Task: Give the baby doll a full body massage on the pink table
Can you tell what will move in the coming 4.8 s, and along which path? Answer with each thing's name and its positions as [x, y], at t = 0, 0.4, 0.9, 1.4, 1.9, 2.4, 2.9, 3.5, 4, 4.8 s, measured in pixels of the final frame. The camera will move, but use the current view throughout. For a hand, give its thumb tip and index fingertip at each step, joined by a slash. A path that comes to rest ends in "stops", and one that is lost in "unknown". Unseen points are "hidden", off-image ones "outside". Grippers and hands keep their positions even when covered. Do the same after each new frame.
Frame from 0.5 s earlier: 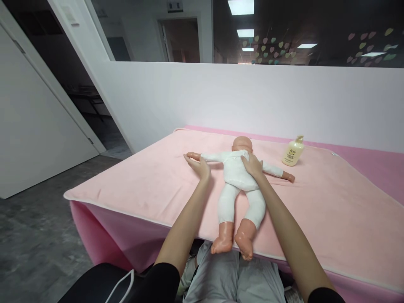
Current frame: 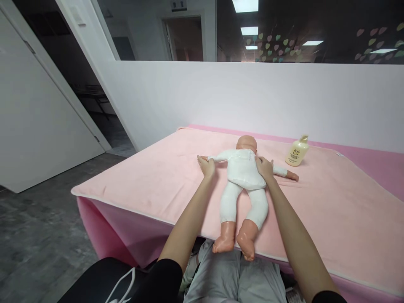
right hand: [257, 157]/[255, 159] [267, 162]/[266, 166] [263, 175]/[261, 167] [253, 181]/[248, 174] [251, 180]/[247, 181] [251, 181]/[248, 181] [253, 175]/[248, 178] [249, 173]/[247, 170] stops

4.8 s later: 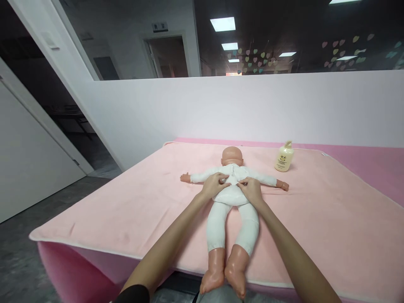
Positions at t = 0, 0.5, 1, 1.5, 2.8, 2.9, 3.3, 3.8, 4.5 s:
left hand: [230, 184]/[230, 179] [231, 180]/[227, 183] [230, 179]/[229, 183] [231, 178]/[231, 171] [228, 173]/[231, 171] [225, 172]/[229, 170] [215, 174]/[218, 169] stops
right hand: [239, 184]/[236, 183] [238, 181]/[238, 183] [237, 179]/[234, 179] [238, 178]/[236, 179] [240, 171]/[238, 170] [242, 173]/[239, 169] [256, 180]/[253, 178] [256, 182]/[251, 184] [255, 182]/[250, 184]

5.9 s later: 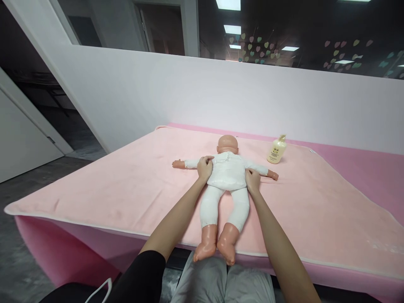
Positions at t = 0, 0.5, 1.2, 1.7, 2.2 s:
left hand: [209, 161]/[214, 158] [209, 162]/[214, 158] [209, 162]/[214, 158] [209, 161]/[214, 159] [223, 163]/[225, 157]

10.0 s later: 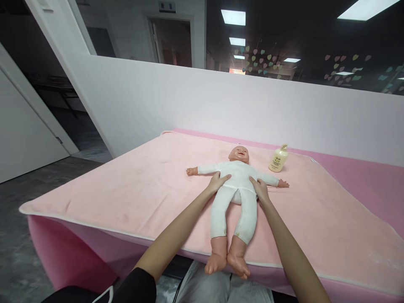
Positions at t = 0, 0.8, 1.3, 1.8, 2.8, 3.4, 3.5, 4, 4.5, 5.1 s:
left hand: [231, 176]/[227, 173] [231, 175]/[228, 173] [231, 175]/[228, 176] [232, 156]/[230, 151] [233, 150]/[232, 146] [235, 152]/[233, 147] [236, 152]/[234, 147] [232, 151]/[234, 147] [237, 152]/[237, 147] [239, 153]/[237, 147]
right hand: [250, 177]/[254, 184] [250, 177]/[254, 184] [250, 177]/[254, 184] [250, 176]/[253, 183] [243, 167]/[246, 162] [240, 151]/[243, 147] [240, 152]/[243, 147] [246, 153]/[244, 147] stops

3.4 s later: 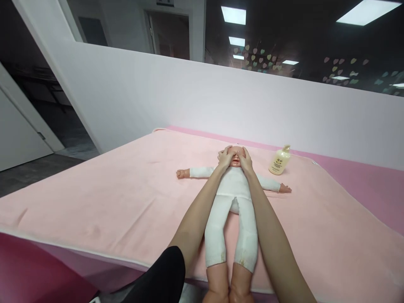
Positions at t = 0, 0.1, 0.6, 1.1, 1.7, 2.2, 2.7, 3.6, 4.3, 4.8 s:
left hand: [234, 153]/[231, 147] [235, 152]/[232, 147] [230, 151]/[233, 147] [236, 152]/[235, 147] [239, 153]/[236, 147] [232, 152]/[236, 147] [243, 160]/[234, 147] [243, 165]/[234, 149] [238, 164]/[233, 152] [236, 159]/[233, 152]
right hand: [239, 152]/[242, 147] [239, 152]/[242, 147] [245, 154]/[243, 148] [243, 153]/[245, 148] [243, 155]/[246, 149] [248, 157]/[246, 150] [248, 154]/[248, 151] [238, 162]/[248, 153] [239, 164]/[247, 153] [241, 161]/[246, 154]

